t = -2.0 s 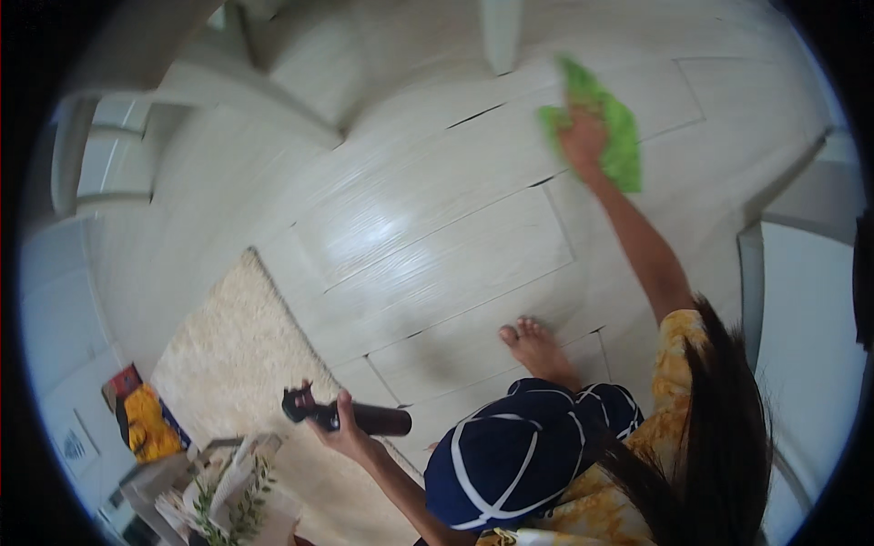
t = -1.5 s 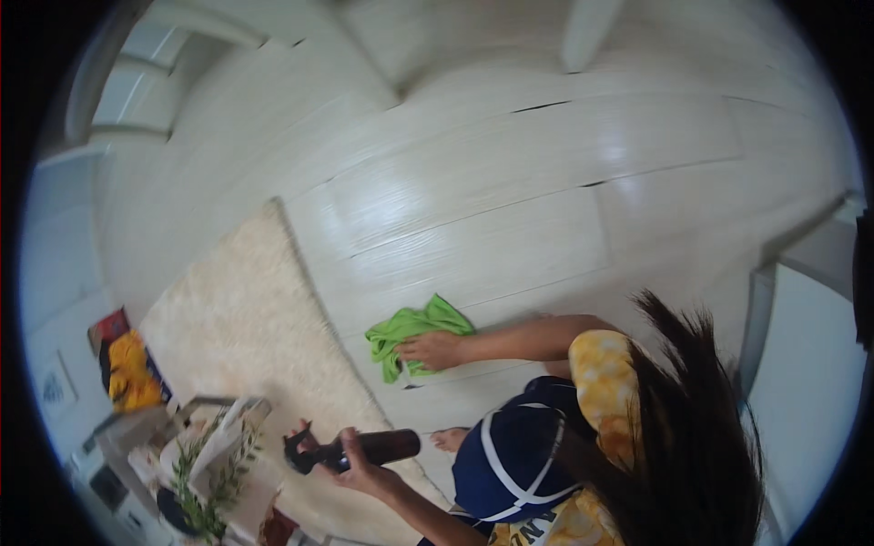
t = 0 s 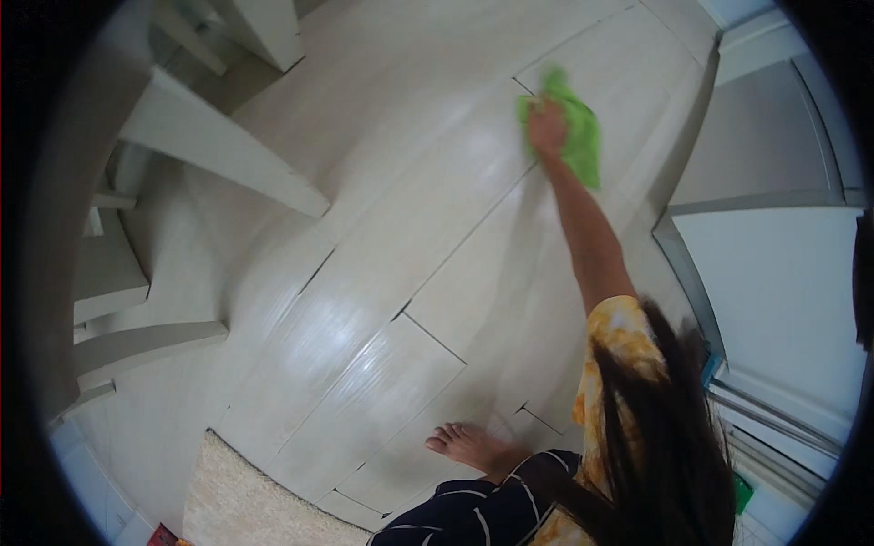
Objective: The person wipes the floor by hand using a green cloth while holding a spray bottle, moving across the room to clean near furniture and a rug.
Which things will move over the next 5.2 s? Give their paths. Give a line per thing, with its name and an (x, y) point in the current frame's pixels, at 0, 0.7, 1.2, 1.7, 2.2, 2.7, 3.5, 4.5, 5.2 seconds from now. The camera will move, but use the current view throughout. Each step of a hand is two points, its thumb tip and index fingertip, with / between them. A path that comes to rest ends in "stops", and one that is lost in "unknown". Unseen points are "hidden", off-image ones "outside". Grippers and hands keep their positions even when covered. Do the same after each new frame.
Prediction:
green cleaning cloth: (567, 128) (560, 295) (567, 431) (650, 301) (477, 450) (629, 324) (473, 528) (473, 527) (540, 447)
dark spray bottle: hidden outside outside (508, 471) outside outside outside outside outside
left hand: (286, 527)/(270, 529) outside outside (528, 473)/(501, 449) outside outside outside outside outside
right hand: (529, 102)/(547, 93) (531, 290)/(530, 264) (540, 436)/(536, 418) (615, 272)/(629, 247) (461, 471)/(449, 455) (620, 289)/(628, 270) (485, 539)/outside (482, 536)/(464, 539) (536, 469)/(525, 465)

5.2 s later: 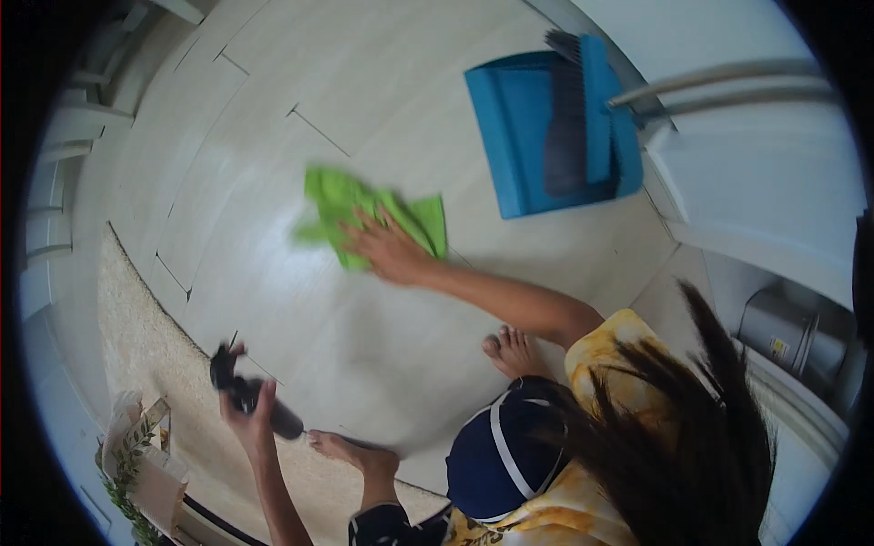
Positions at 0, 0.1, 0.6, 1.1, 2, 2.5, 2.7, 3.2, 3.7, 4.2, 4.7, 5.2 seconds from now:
green cleaning cloth: (366, 218) (438, 278) (640, 242) (639, 267) (651, 248) (593, 222) (569, 172) (584, 166) (578, 260) (631, 237) (626, 224) (330, 351)
dark spray bottle: (257, 399) (267, 374) (312, 366) (294, 401) (485, 273) (564, 216) (515, 250) (426, 327) (439, 313) (447, 322) (350, 363) (308, 459)
blue dustpan and broom set: (553, 130) (553, 130) (553, 130) (536, 114) (464, 69) stops
left hand: (271, 383)/(232, 349) (284, 360)/(241, 317) (343, 352)/(296, 295) (314, 383)/(259, 342) (521, 287)/(496, 233) (590, 229)/(571, 166) (548, 251)/(511, 192) (453, 308)/(403, 269) (471, 283)/(406, 235) (477, 296)/(422, 249) (359, 329)/(301, 302) (292, 437)/(255, 439)
right hand: (370, 267)/(344, 246) (449, 318)/(424, 301) (602, 249)/(626, 229) (601, 58)/(681, 65) (631, 256)/(650, 223) (529, 243)/(545, 208) (513, 190)/(524, 154) (535, 166)/(571, 143) (541, 278)/(543, 251) (588, 229)/(618, 213) (592, 231)/(624, 193) (350, 381)/(311, 353)

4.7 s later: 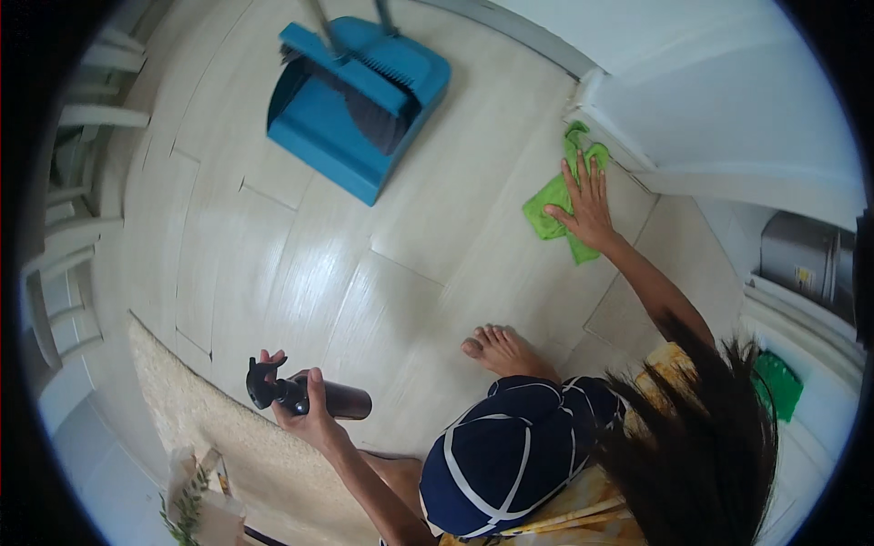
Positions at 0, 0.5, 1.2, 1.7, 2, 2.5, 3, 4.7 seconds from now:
green cleaning cloth: (567, 195) (332, 383) (323, 391) (416, 314) (379, 397) (462, 427) (603, 216) (506, 456)
dark spray bottle: (311, 396) (320, 478) (414, 494) (458, 541) (450, 538) (462, 463) (514, 440) (487, 506)
left hand: (311, 369)/(266, 356) (303, 461)/(276, 467) (426, 483)/(392, 483) (450, 530)/(431, 536) (444, 530)/(425, 538) (472, 453)/(427, 449) (534, 426)/(486, 416) (492, 500)/(466, 495)
right hand: (547, 209)/(569, 158) (358, 404)/(318, 387) (352, 393)/(309, 375) (430, 270)/(399, 257) (373, 376)/(350, 372) (463, 412)/(439, 403) (580, 187)/(578, 157) (493, 451)/(485, 439)

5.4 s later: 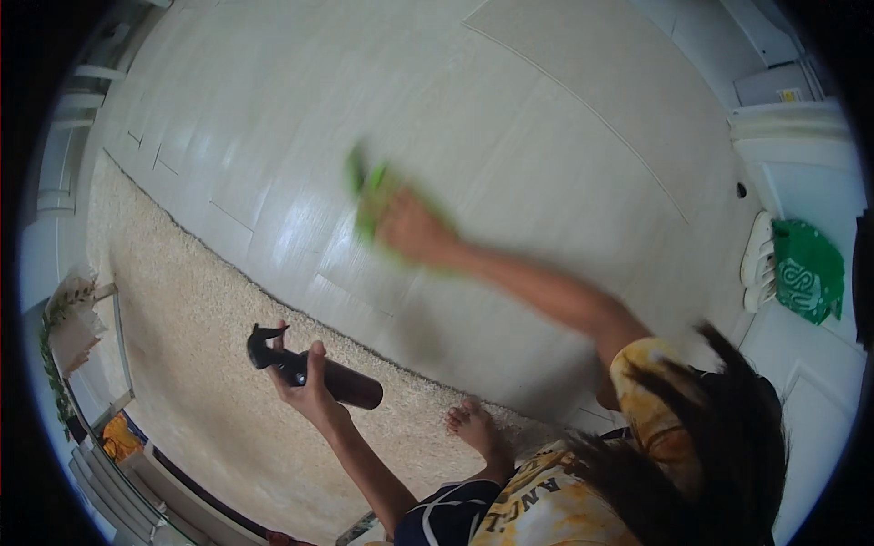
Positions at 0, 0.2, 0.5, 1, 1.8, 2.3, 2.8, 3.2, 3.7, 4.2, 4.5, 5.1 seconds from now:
green cleaning cloth: (389, 209) (401, 328) (569, 152) (640, 205) (563, 341) (553, 386) (711, 266) (571, 380) (703, 159) (704, 121) (714, 125) (740, 201)
dark spray bottle: (317, 373) (312, 365) (365, 337) (443, 347) (635, 335) (656, 323) (576, 344) (679, 201) (690, 159) (691, 160) (691, 163) (684, 160)
left hand: (317, 342)/(271, 332) (312, 336)/(256, 325) (383, 307)/(327, 277) (471, 320)/(425, 275) (652, 343)/(648, 288) (670, 333)/(675, 285) (602, 314)/(573, 288) (701, 197)/(684, 152) (696, 157)/(696, 131) (697, 160)/(696, 139) (699, 160)/(695, 144) (692, 156)/(688, 140)
right hand: (383, 236)/(368, 205) (417, 332)/(391, 316) (560, 167)/(562, 153) (640, 200)/(643, 179) (564, 357)/(556, 336) (549, 402)/(545, 388) (715, 259)/(714, 252) (576, 401)/(569, 387) (708, 157)/(713, 147) (712, 116)/(717, 111) (721, 121)/(725, 115) (744, 196)/(749, 187)

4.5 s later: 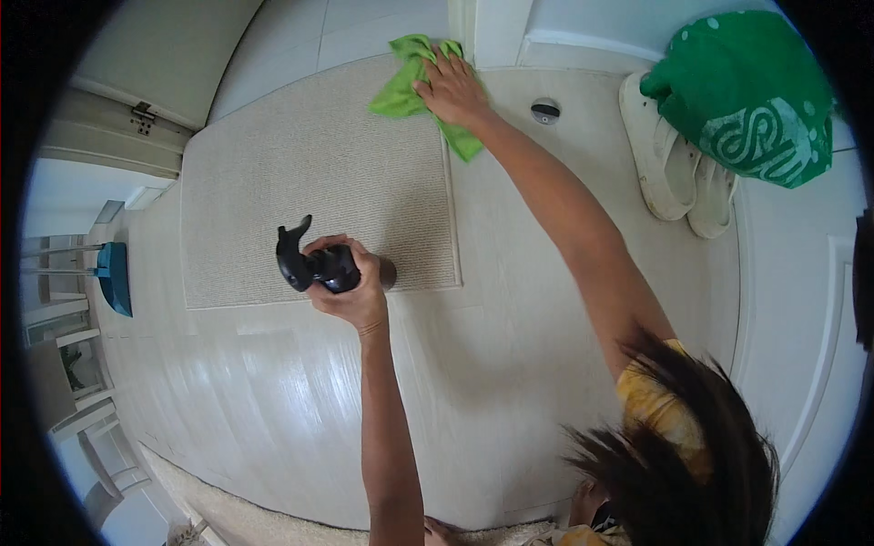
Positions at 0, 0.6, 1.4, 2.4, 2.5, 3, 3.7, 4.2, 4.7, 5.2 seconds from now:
green cleaning cloth: (423, 90) (545, 127) (570, 123) (580, 264) (545, 186) (652, 400) (537, 156) (577, 395) (606, 388) (437, 330)
dark spray bottle: (337, 268) (330, 274) (320, 268) (319, 263) (321, 256) (363, 508) (416, 527) outside (439, 545) outside
left hand: (352, 240)/(319, 240) (343, 247)/(312, 249) (334, 244)/(303, 248) (334, 242)/(303, 246) (338, 232)/(309, 233) (358, 495)/(341, 492) (418, 516)/(397, 512) outside/(412, 538) (451, 534)/(425, 525) outside
right hand: (417, 78)/(425, 58) (545, 113)/(538, 95) (580, 138)/(586, 129) (570, 247)/(579, 221) (538, 177)/(535, 153) (645, 399)/(650, 377) (516, 142)/(529, 121) (576, 388)/(581, 361) (591, 400)/(618, 364) (420, 351)/(395, 330)

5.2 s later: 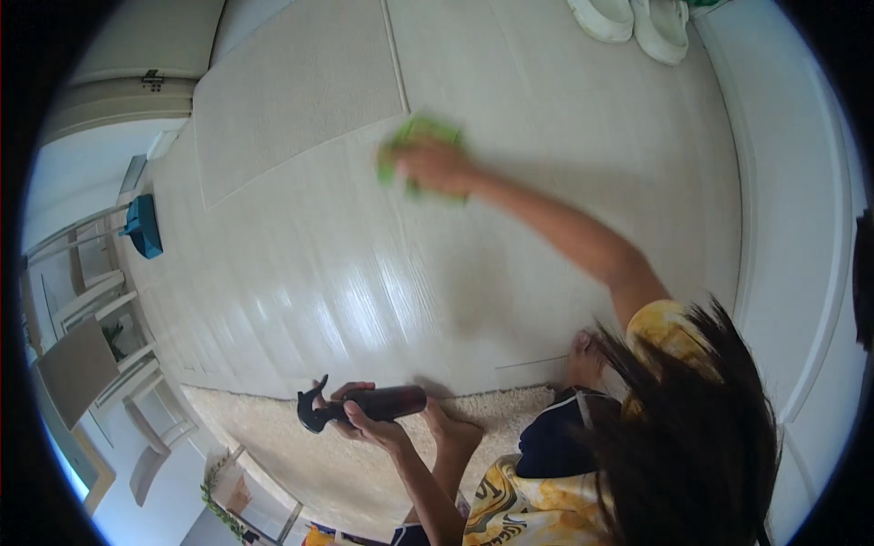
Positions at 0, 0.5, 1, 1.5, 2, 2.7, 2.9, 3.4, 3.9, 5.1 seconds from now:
green cleaning cloth: (423, 156) (587, 115) (690, 229) (646, 440) (684, 347) (690, 287) (729, 159) (708, 42) (594, 64) (692, 167)
dark spray bottle: (363, 405) (397, 389) (556, 279) (650, 319) (669, 259) (520, 215) (528, 193) (557, 91) (511, 209) (488, 155)
left hand: (347, 404)/(317, 385) (389, 373)/(348, 346) (589, 259)/(577, 202) (648, 348)/(672, 304) (679, 287)/(692, 220) (547, 180)/(488, 122) (545, 156)/(481, 109) (568, 66)/(523, 33) (514, 182)/(472, 146) (497, 134)/(448, 116)
right hand: (409, 177)/(385, 159) (570, 127)/(553, 97) (670, 238)/(680, 212) (644, 430)/(654, 437) (672, 320)/(691, 341) (669, 309)/(687, 282) (706, 160)/(721, 143) (689, 27)/(689, 18) (555, 63)/(573, 41) (685, 172)/(682, 147)

